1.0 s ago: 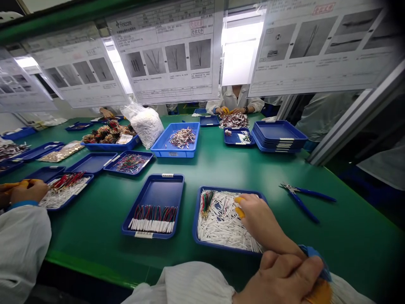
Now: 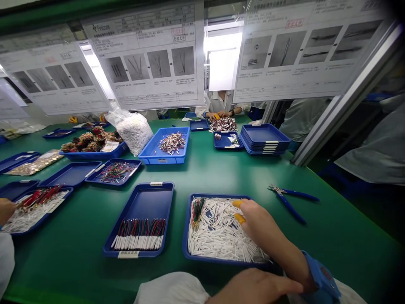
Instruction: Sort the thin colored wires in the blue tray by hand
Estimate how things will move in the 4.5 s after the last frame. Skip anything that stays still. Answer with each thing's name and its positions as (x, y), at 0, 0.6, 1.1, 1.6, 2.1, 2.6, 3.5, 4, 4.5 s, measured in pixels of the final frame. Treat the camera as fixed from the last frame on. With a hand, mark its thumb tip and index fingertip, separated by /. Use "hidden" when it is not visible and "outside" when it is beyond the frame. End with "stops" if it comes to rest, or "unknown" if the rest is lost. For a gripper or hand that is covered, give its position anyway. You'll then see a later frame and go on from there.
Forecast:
thin red, black and green wire set: hidden hidden hidden (223, 217) (227, 226) (225, 221) (229, 233) (234, 232) (230, 235)
left hand: outside/(289, 287) (224, 234)/(227, 226) (219, 228)/(222, 244) (219, 228)/(223, 229) (225, 238)/(228, 235) (227, 234)/(229, 244) (229, 245)/(227, 243) (234, 245)/(236, 245) (233, 252)/(233, 250)
right hand: (247, 217)/(235, 214) (244, 218)/(230, 218) (234, 224)/(223, 216) (232, 214)/(230, 213) (223, 230)/(227, 231) (228, 225)/(231, 227) (235, 226)/(236, 220) unknown

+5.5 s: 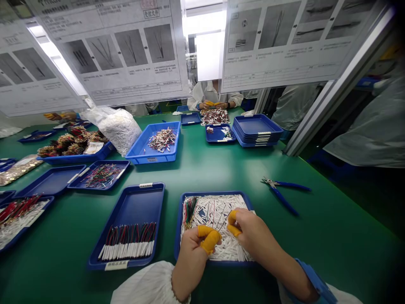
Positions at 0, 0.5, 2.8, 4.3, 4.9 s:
small white sleeve tube: hidden (227, 217) hidden (231, 212) (239, 209)
left hand: (220, 237)/(222, 242) (219, 237)/(222, 243) (215, 235)/(219, 225) (217, 233)/(219, 229) (215, 237)/(220, 231)
right hand: (239, 228)/(233, 231) (232, 222)/(224, 225) (229, 230)/(225, 212) (232, 211)/(232, 202) (242, 204)/(243, 197)

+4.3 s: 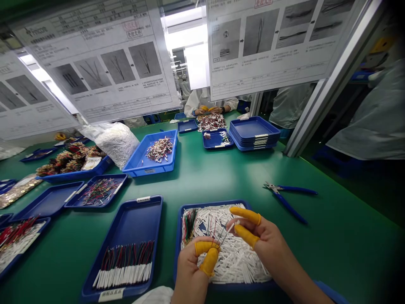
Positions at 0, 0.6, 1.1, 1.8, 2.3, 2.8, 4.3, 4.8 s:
thin red, black and green wire set: (219, 236) (223, 237) (224, 240) (230, 245) (230, 245) (232, 245) (221, 246) (223, 244)
small white sleeve tube: (230, 227) (239, 224) (238, 224) (239, 225) (238, 228) (244, 222) (231, 239) (234, 241)
left hand: (217, 252)/(220, 247) (216, 257)/(222, 249) (219, 258)/(224, 251) (224, 264)/(229, 264) (224, 261)/(229, 264) (227, 259)/(229, 260) unknown
right hand: (232, 227)/(231, 215) (241, 218)/(242, 210) (242, 218)/(243, 210) (239, 222)/(242, 213) (236, 227)/(237, 219) (244, 218)/(242, 208) (221, 246)/(217, 234) (224, 254)/(216, 234)

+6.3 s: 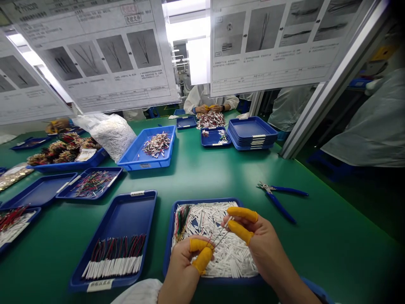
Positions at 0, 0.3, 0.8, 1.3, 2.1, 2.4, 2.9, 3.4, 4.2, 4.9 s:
thin red, black and green wire set: (215, 237) (212, 240) (210, 242) (203, 228) (203, 227) (198, 225) (190, 221) (178, 218) stops
small white sleeve tube: (227, 223) (220, 231) (214, 241) (200, 220) (199, 217) (193, 215) (182, 209) (172, 205) stops
left hand: (213, 255)/(216, 250) (213, 255)/(216, 250) (213, 254)/(216, 247) (202, 239)/(207, 241) (201, 242)/(206, 241) (197, 239)/(200, 237) (188, 234)/(192, 230) (179, 229)/(183, 226) stops
right hand: (225, 223)/(227, 214) (217, 235)/(218, 226) (216, 240)/(214, 231) (222, 227)/(217, 222) (224, 234)/(215, 237) (220, 238)/(209, 230) (217, 242)/(205, 236) (207, 245)/(198, 247) (199, 245)/(190, 254) (195, 234)/(190, 229)

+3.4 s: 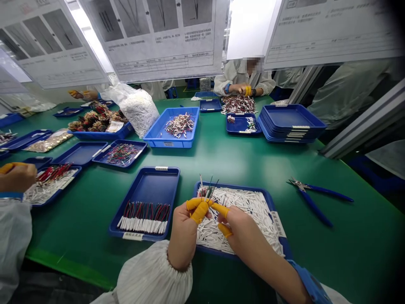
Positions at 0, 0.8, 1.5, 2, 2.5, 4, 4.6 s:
thin red, black and green wire set: (208, 194) (209, 195) (210, 196) (228, 208) (230, 210) (232, 216) (231, 209)
small white sleeve tube: hidden hidden (219, 209) (243, 199) (245, 199) hidden hidden
left hand: (208, 205)/(212, 203) (210, 207)/(213, 202) (209, 206)/(214, 204) (224, 218)/(226, 219) (224, 222)/(228, 223) (228, 237)/(224, 221) (229, 225)/(227, 225)
right hand: (229, 225)/(220, 225) (220, 223)/(211, 229) (221, 212)/(216, 207) (250, 196)/(249, 193) (250, 198)/(250, 192) unknown

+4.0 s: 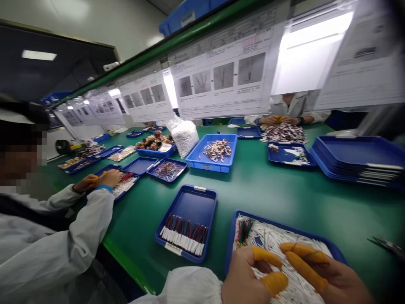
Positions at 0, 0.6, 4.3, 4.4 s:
thin red, black and green wire set: (285, 258) (283, 247) (293, 269) (289, 268)
left hand: (281, 282)/(274, 261) (282, 268)/(279, 267) (293, 290)/(296, 290) (291, 289)/(294, 288)

